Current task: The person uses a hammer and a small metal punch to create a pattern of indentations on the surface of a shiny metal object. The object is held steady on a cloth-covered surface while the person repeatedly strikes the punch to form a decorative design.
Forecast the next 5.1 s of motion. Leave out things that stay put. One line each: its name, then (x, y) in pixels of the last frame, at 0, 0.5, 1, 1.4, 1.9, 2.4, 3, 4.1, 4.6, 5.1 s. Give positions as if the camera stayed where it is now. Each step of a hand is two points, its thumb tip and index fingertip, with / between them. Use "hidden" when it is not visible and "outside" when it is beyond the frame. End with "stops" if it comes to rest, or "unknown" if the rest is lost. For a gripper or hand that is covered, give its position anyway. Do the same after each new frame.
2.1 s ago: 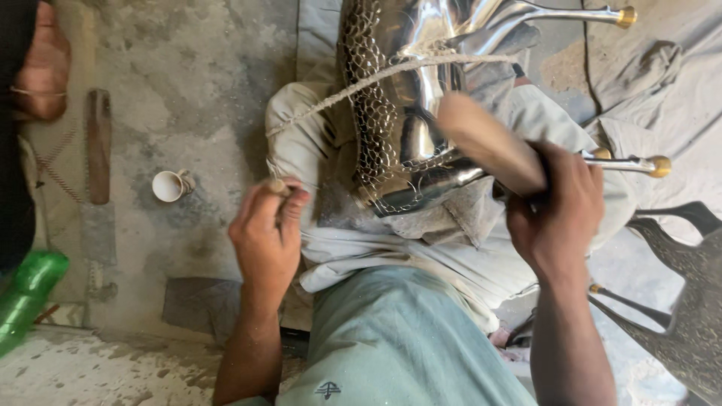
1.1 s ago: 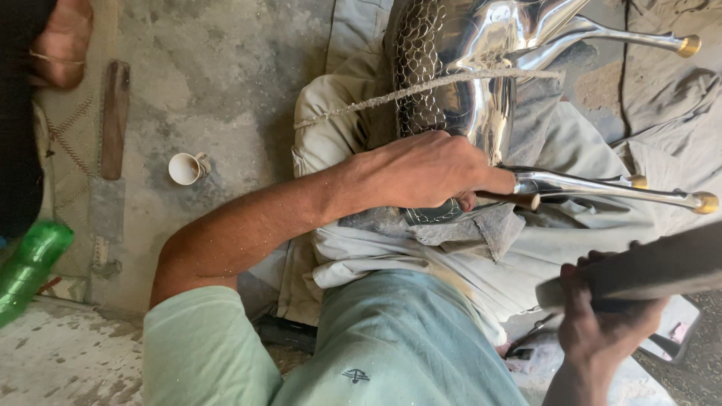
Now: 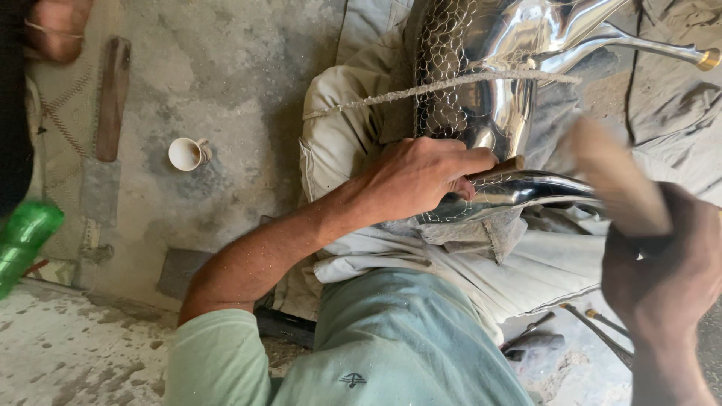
wooden bar mallet: (620, 186) (642, 161) (581, 137) (573, 124) (543, 145) (500, 186) (453, 242) (438, 305) (518, 239) (542, 191)
small metal punch: (494, 170) (477, 168) (447, 165) (445, 165) (431, 173) hidden hidden (402, 242) hidden hidden
left hand: (473, 190)/(491, 167) (462, 183)/(476, 161) (448, 180)/(445, 163) (447, 187)/(440, 167) (443, 190)/(428, 176) (428, 215)/(418, 207) (423, 221)/(417, 216) (437, 225)/(418, 227) (412, 205)/(405, 189) (443, 205)/(418, 189)
right hand: (607, 227)/(661, 201) (628, 215)/(650, 198) (627, 183)/(648, 137) (613, 159)/(627, 118) (617, 156)/(609, 107) (567, 188)/(539, 138) (518, 227)/(480, 182) (460, 264)/(456, 236) (629, 272)/(605, 201) (628, 211)/(628, 149)

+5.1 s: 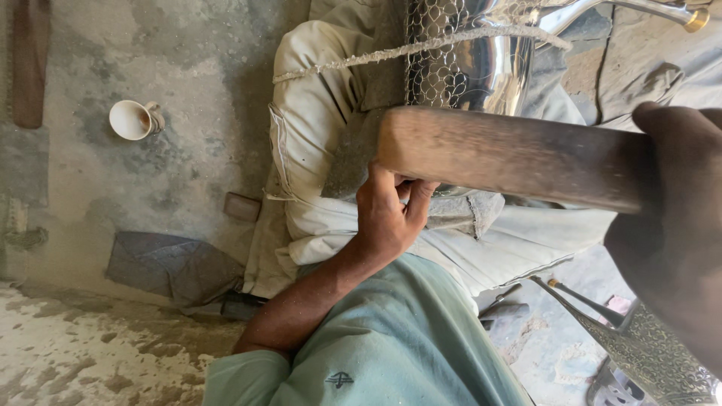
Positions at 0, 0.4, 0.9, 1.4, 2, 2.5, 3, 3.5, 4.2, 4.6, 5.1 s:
wooden bar mallet: (547, 160) (519, 166) (565, 153) (622, 193) (573, 275) (614, 240) (595, 221) (651, 173) (542, 240) (530, 191) (614, 148)
small metal punch: hidden hidden hidden hidden (529, 228) (498, 170) (518, 185) (470, 170) (417, 162) (438, 163) (466, 164)
left hand: (433, 178)/(407, 160) (430, 191)/(418, 178) (444, 184)/(432, 170) (465, 183)/(499, 163) (497, 199)/(535, 207) (483, 188)/(517, 153) (471, 169)/(527, 164) (457, 183)/(480, 160) (442, 188)/(434, 170) (434, 194)/(428, 167) (474, 178)/(468, 160)
right hand: (634, 181)/(649, 112) (600, 166)/(578, 112) (655, 160)/(641, 101) (652, 206)/(664, 173) (557, 266)/(589, 264) (564, 262)/(599, 249) (600, 245)/(631, 225) (606, 217)/(619, 166) (596, 241)/(629, 176) (589, 193)/(646, 132) (630, 165)/(658, 107)

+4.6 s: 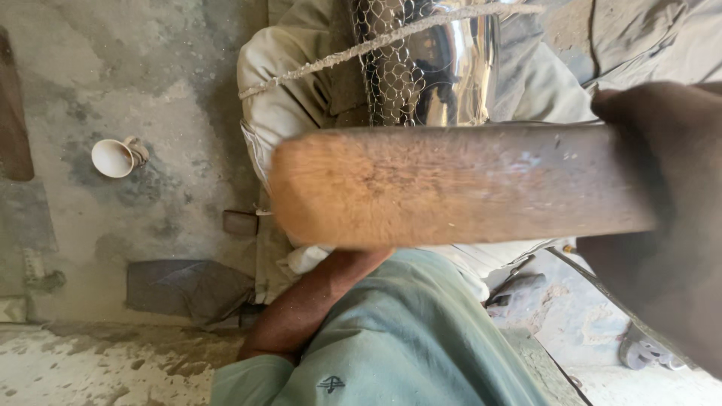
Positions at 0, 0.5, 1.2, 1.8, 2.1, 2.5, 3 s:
wooden bar mallet: (491, 186) (567, 134) (625, 242) (557, 199) (639, 205) (629, 164) (583, 159)
small metal punch: (407, 161) (433, 160) (514, 201) (511, 177) (511, 180) (484, 153) (407, 126)
left hand: (409, 192)/(399, 165) (444, 172)/(434, 156) (472, 182)/(513, 181) (471, 161)/(513, 161) (466, 157)/(516, 158) (456, 165)/(489, 139) (432, 151)/(420, 125)
right hand: (551, 181)/(597, 113) (587, 149)/(603, 87) (555, 233)/(585, 227) (566, 238)/(580, 213) (588, 224)/(623, 199) (639, 211)/(632, 178) (635, 209)/(640, 166)

